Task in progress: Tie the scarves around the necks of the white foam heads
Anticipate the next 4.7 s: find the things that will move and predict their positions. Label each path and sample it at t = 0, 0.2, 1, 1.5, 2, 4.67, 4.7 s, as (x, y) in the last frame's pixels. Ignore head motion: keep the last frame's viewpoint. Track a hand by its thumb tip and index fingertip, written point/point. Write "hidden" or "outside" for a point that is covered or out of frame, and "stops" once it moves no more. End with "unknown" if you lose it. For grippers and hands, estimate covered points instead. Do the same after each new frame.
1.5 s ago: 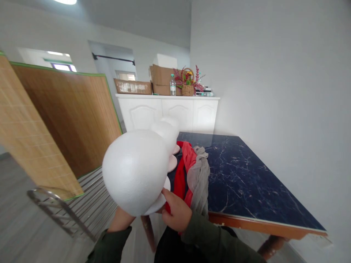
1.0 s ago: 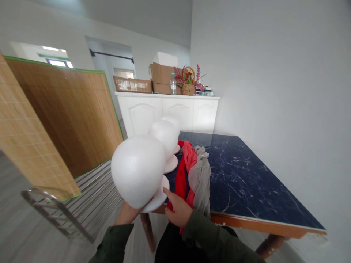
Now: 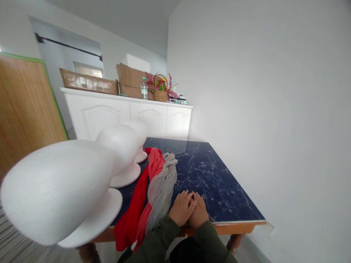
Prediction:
white foam head: (65, 193) (65, 193) (65, 193) (65, 193) (65, 193) (196, 169) (201, 168)
right hand: (190, 207)/(187, 195) (190, 206)/(187, 195) (190, 207)/(187, 195) (190, 207)/(187, 196) (190, 207)/(187, 196) (191, 207)/(201, 185) (194, 203)/(203, 184)

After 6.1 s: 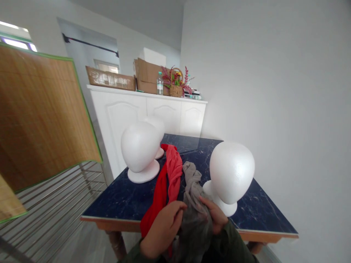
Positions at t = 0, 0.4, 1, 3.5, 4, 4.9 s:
grey scarf: (195, 208) (202, 217) (207, 209) (221, 216) (221, 214) (222, 218)
right hand: (198, 196)/(193, 204) (211, 224)/(200, 234) (220, 260)/outside (226, 207)/(221, 203) unknown

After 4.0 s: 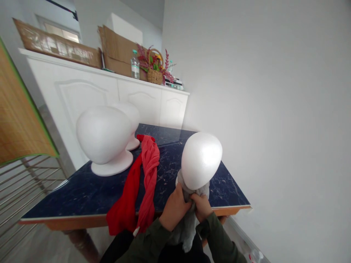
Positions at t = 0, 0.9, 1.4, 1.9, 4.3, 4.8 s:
white foam head: (201, 164) (201, 164) (201, 164) (201, 164) (212, 133) (212, 135)
grey scarf: (191, 199) (191, 202) (191, 201) (198, 200) (209, 149) (215, 152)
left hand: (188, 201)/(186, 188) (176, 183)/(179, 184) (185, 190)/(191, 186) (188, 189)/(190, 186) (205, 148)/(202, 144) (204, 160)/(200, 155)

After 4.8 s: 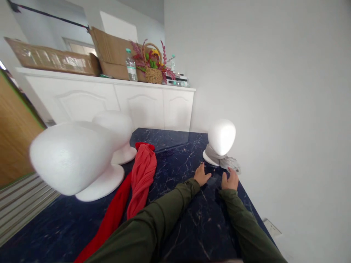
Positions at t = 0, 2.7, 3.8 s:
white foam head: (78, 160) hidden (154, 214)
coral pink scarf: (142, 178) outside outside
right hand: (225, 172)/(227, 167) outside outside

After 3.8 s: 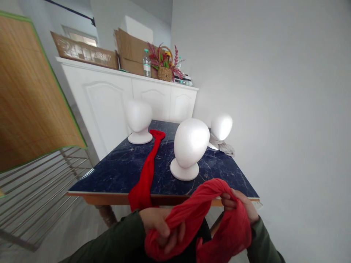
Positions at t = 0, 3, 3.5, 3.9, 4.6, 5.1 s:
white foam head: (190, 148) (190, 148) (190, 148) (190, 148) (220, 147) (234, 143)
coral pink scarf: (206, 201) (179, 185) (178, 183) (172, 186) (207, 172) (221, 164)
left hand: (173, 233)/(182, 235) (179, 180)/(177, 179) (170, 188)/(177, 183) (159, 191)/(167, 193) (216, 178)/(208, 158) (225, 167)/(222, 152)
right hand: (231, 190)/(229, 199) (189, 186)/(188, 185) (189, 180)/(186, 177) (192, 182)/(187, 178) (217, 173)/(216, 171) (228, 162)/(227, 160)

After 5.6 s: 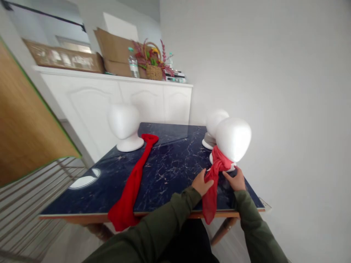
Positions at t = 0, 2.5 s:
white foam head: (125, 125) (121, 148)
red scarf: (132, 186) (173, 198)
left hand: (212, 183)/(206, 170) (137, 173)/(131, 166)
right hand: (224, 172)/(233, 167) (177, 168)/(180, 166)

